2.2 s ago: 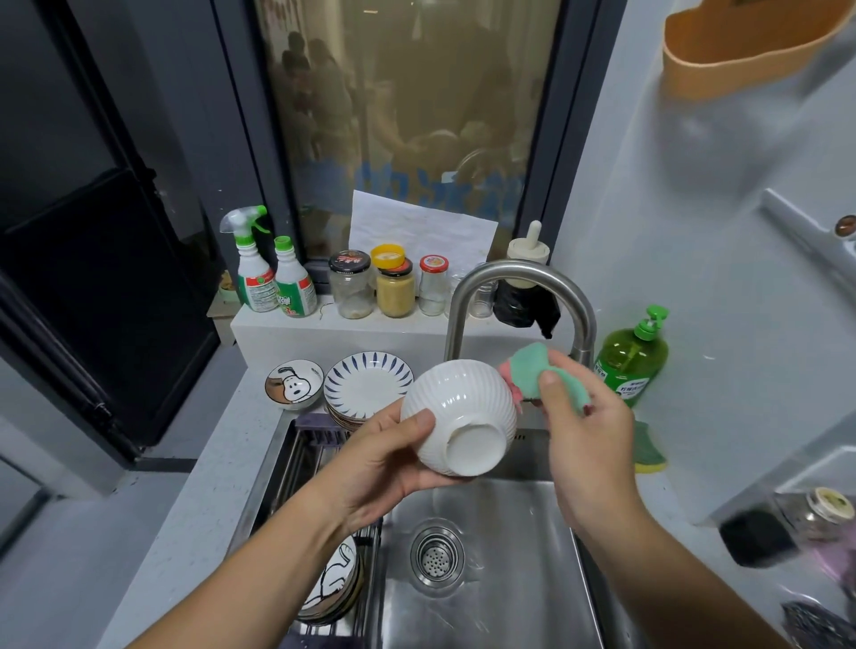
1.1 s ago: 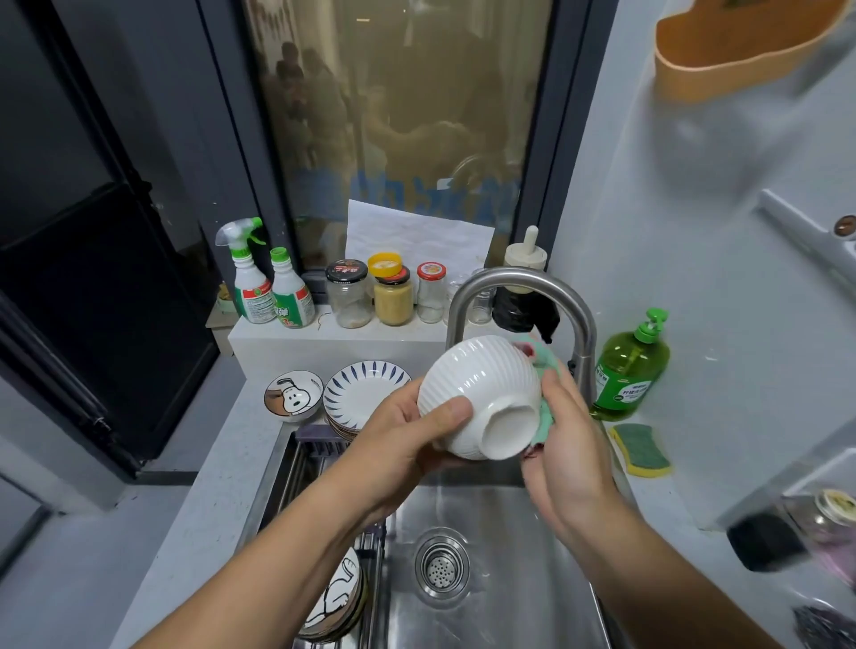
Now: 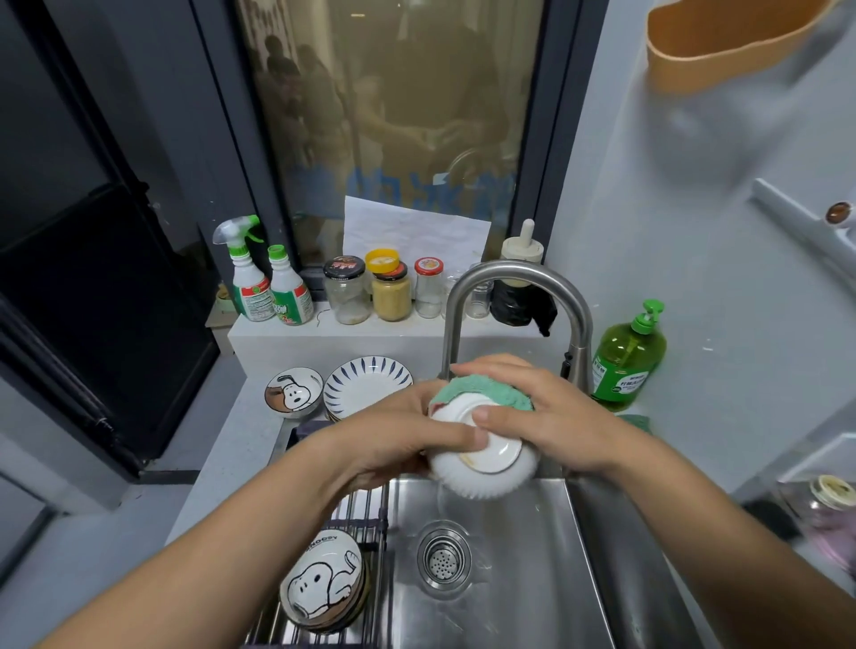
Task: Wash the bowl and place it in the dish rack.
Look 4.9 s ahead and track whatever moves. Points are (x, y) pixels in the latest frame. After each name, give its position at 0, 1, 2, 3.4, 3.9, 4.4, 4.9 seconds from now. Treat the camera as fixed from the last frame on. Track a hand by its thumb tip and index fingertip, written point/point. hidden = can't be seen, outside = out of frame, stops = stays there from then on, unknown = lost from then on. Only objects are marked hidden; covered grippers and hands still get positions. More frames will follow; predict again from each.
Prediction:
white ribbed bowl with dark rim: (481, 444) (454, 394) (465, 406) (434, 418) (355, 429) (274, 390) (279, 379)
green and pink dishcloth: (484, 391) (486, 364) (506, 380) (473, 405) (405, 450) (309, 398) (305, 381)
left hand: (482, 444)/(489, 406) (472, 393)/(464, 381) (472, 408)/(480, 395) (457, 431)/(428, 401) (350, 459)/(327, 385) (269, 407)/(245, 364) (271, 407)/(266, 362)
right hand: (475, 413)/(449, 373) (471, 367)/(482, 336) (504, 381)/(496, 347) (480, 369)/(464, 348) (395, 406)/(380, 416) (307, 382)/(299, 383) (315, 368)/(298, 372)

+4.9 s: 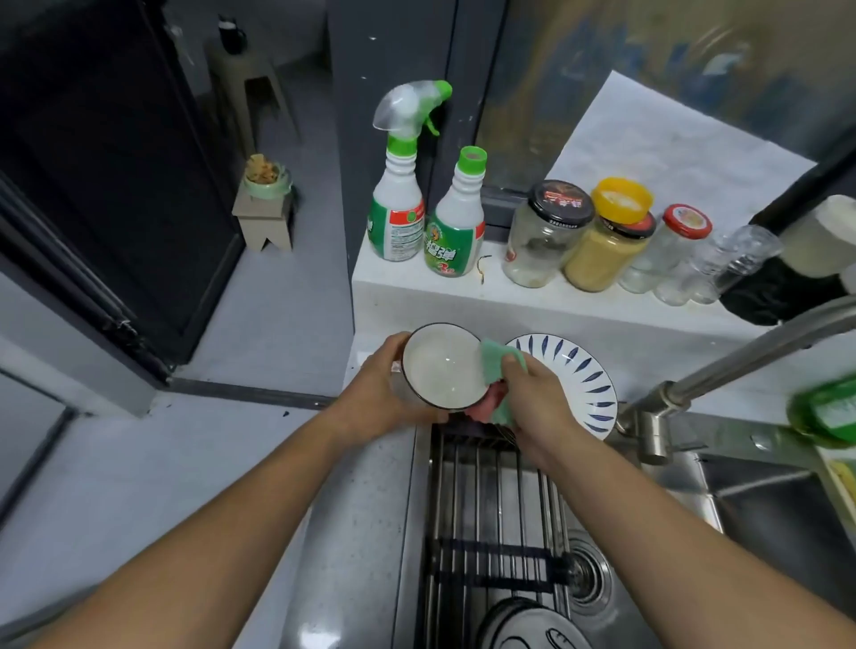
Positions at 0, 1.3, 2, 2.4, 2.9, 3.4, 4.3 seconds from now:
green and pink dishcloth: (498, 383) (504, 388) (587, 490) outside outside outside outside
Snoopy-print bowl: (539, 633) (539, 633) (539, 633) outside (520, 647) outside (745, 522)
left hand: (447, 417)/(425, 336) (451, 413)/(427, 346) (462, 489)/(425, 444) outside/(522, 648) outside/(515, 625) outside/(536, 632) outside
right hand: (512, 365)/(485, 367) (523, 371)/(498, 360) (600, 457)/(572, 462) (622, 619)/(600, 626) (628, 634)/(606, 644) (618, 635)/outside outside

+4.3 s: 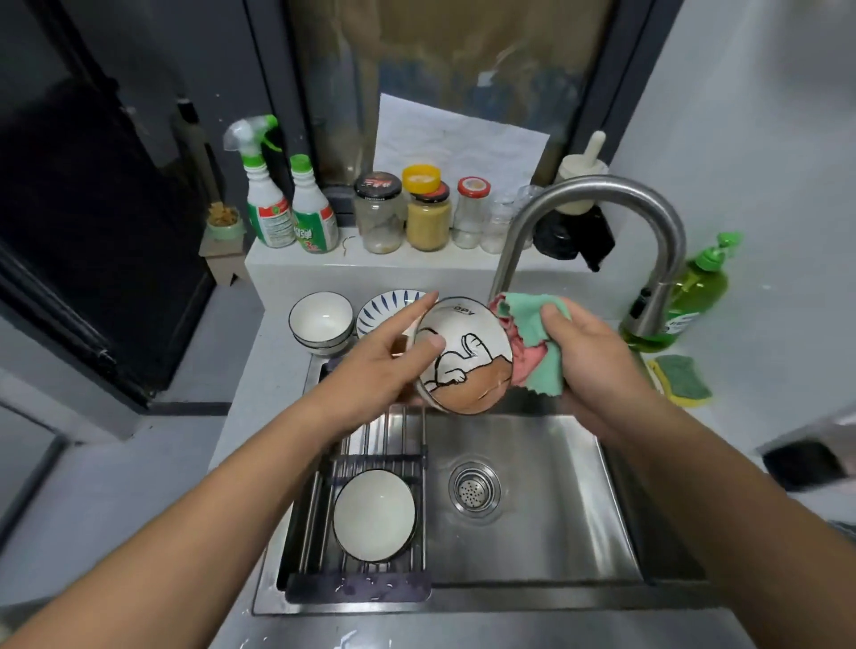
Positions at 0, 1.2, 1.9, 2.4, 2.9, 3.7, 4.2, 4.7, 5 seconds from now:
green and pink dishcloth: (531, 341) (643, 324) (563, 349) (547, 363) (546, 403) (518, 383) (573, 420) (611, 424) (593, 409)
Snoopy-print bowl: (463, 355) (569, 309) (522, 330) (512, 327) (509, 357) (485, 347) (514, 334) (520, 347) (509, 358)
left hand: (441, 338)/(444, 290) (608, 250)/(627, 283) (533, 273)/(559, 312) (520, 269)/(524, 311) (531, 300)/(536, 345) (464, 281)/(540, 352) (528, 285)/(565, 340) (610, 362)/(553, 334) (495, 293)/(574, 372)
right hand: (542, 311)/(518, 306) (665, 393)/(588, 338) (591, 389)/(544, 361) (571, 397)/(535, 365) (555, 433)/(553, 400) (527, 423)/(512, 390) (553, 398)/(542, 399) (595, 395)/(601, 413) (590, 439)/(568, 396)

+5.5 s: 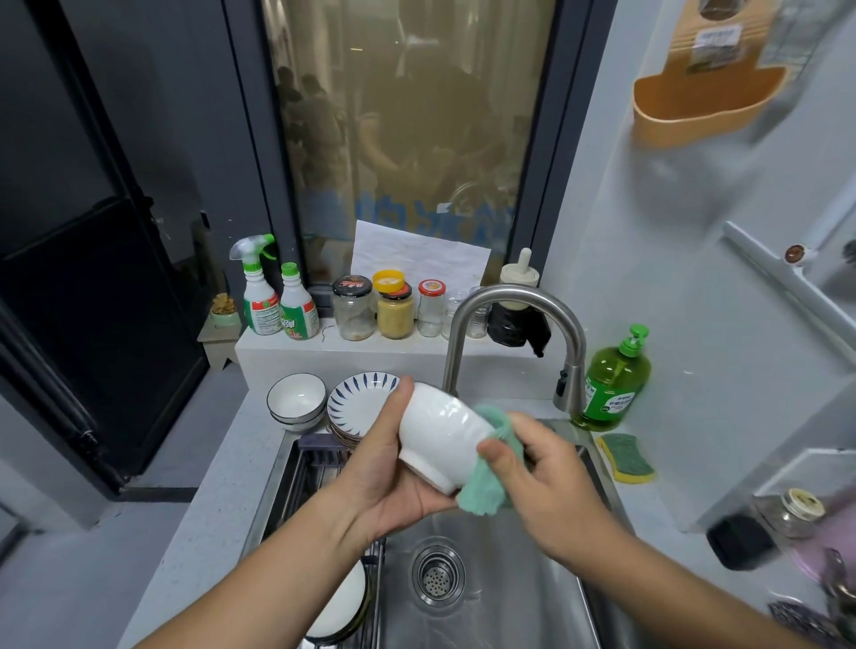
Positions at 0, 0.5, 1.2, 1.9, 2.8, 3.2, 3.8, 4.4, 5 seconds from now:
green and pink dishcloth: (491, 463) (508, 407) (472, 406) (495, 384) (508, 412) (528, 378) (473, 380) (469, 421) (489, 393)
Snoopy-print bowl: (444, 436) (457, 418) (440, 404) (457, 397) (453, 424) (453, 420) (457, 430) (432, 395) (459, 424)
left hand: (421, 377)/(479, 416) (473, 447)/(471, 410) (440, 377)/(448, 378) (459, 397)/(459, 396) (446, 431)/(440, 405) (444, 419)/(439, 396) (452, 409)/(453, 395) (433, 377)/(439, 375) (464, 431)/(449, 411)
right hand: (479, 434)/(465, 428) (515, 382)/(494, 361) (470, 415)/(462, 358) (492, 370)/(477, 337) (500, 390)/(486, 377) (525, 359)/(529, 348) (476, 382)/(457, 359) (476, 407)/(473, 360) (472, 402)/(465, 362)

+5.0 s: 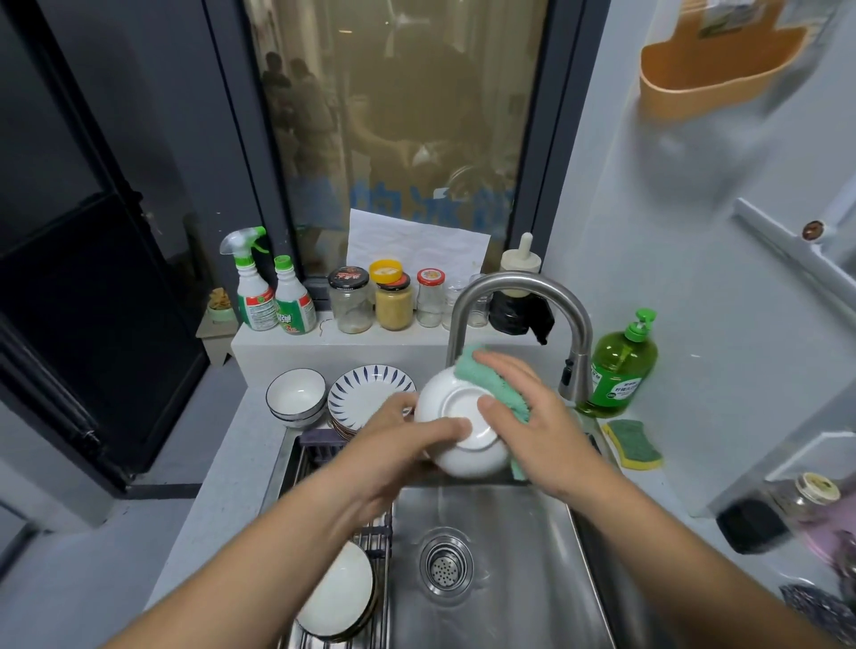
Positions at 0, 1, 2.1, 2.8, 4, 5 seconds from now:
green and pink dishcloth: (494, 388) (474, 399) (318, 395) (313, 385) (325, 382) (378, 562)
Snoopy-print bowl: (463, 422) (450, 435) (300, 398) (294, 388) stops
left hand: (469, 429)/(452, 407) (463, 437)/(455, 414) (278, 368)/(267, 377) (261, 359)/(277, 369) (273, 377)/(279, 381) (304, 585)/(319, 541)
right hand: (476, 398)/(467, 356) (466, 401)/(457, 373) (309, 376)/(305, 373) (307, 366)/(305, 360) (342, 366)/(328, 359) (388, 527)/(371, 533)

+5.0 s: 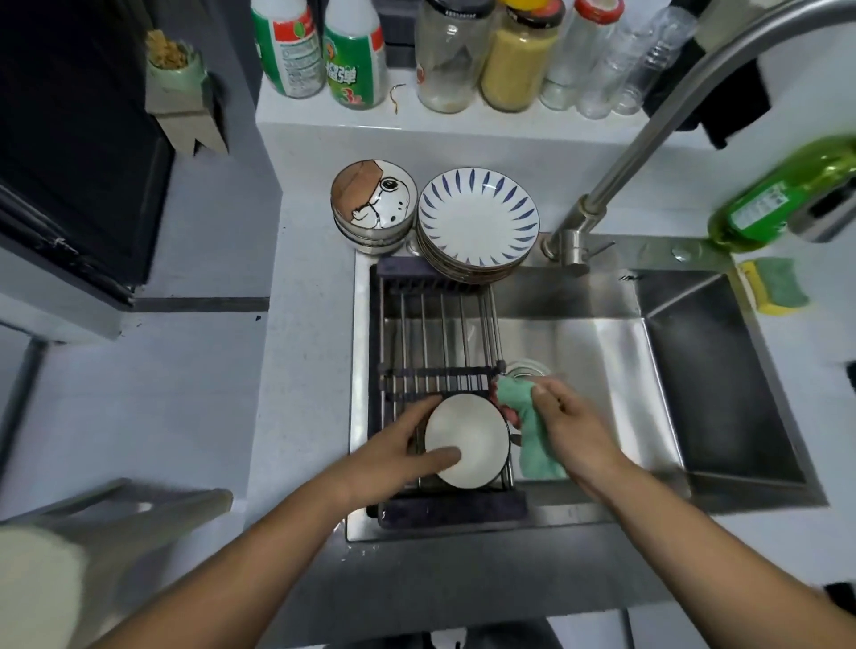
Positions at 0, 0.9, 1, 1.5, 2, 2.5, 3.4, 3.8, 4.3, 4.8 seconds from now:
green and pink dishcloth: (530, 426) (524, 426) (523, 424) (532, 402) (662, 345) outside outside outside outside outside
white ribbed bowl with dark rim: (467, 440) (466, 436) (464, 436) (471, 420) (556, 351) (716, 276) (840, 244) (815, 240) (738, 272) (734, 271)
left hand: (465, 459)/(448, 400) (465, 505)/(454, 402) (467, 505)/(455, 403) (474, 491)/(459, 386) (563, 370)/(564, 291) outside/(854, 220) outside outside outside outside/(855, 265)
right hand: (534, 387)/(516, 395) (533, 393)/(514, 389) (532, 392)/(513, 388) (545, 372)/(524, 365) (685, 304)/(647, 292) outside outside outside outside outside

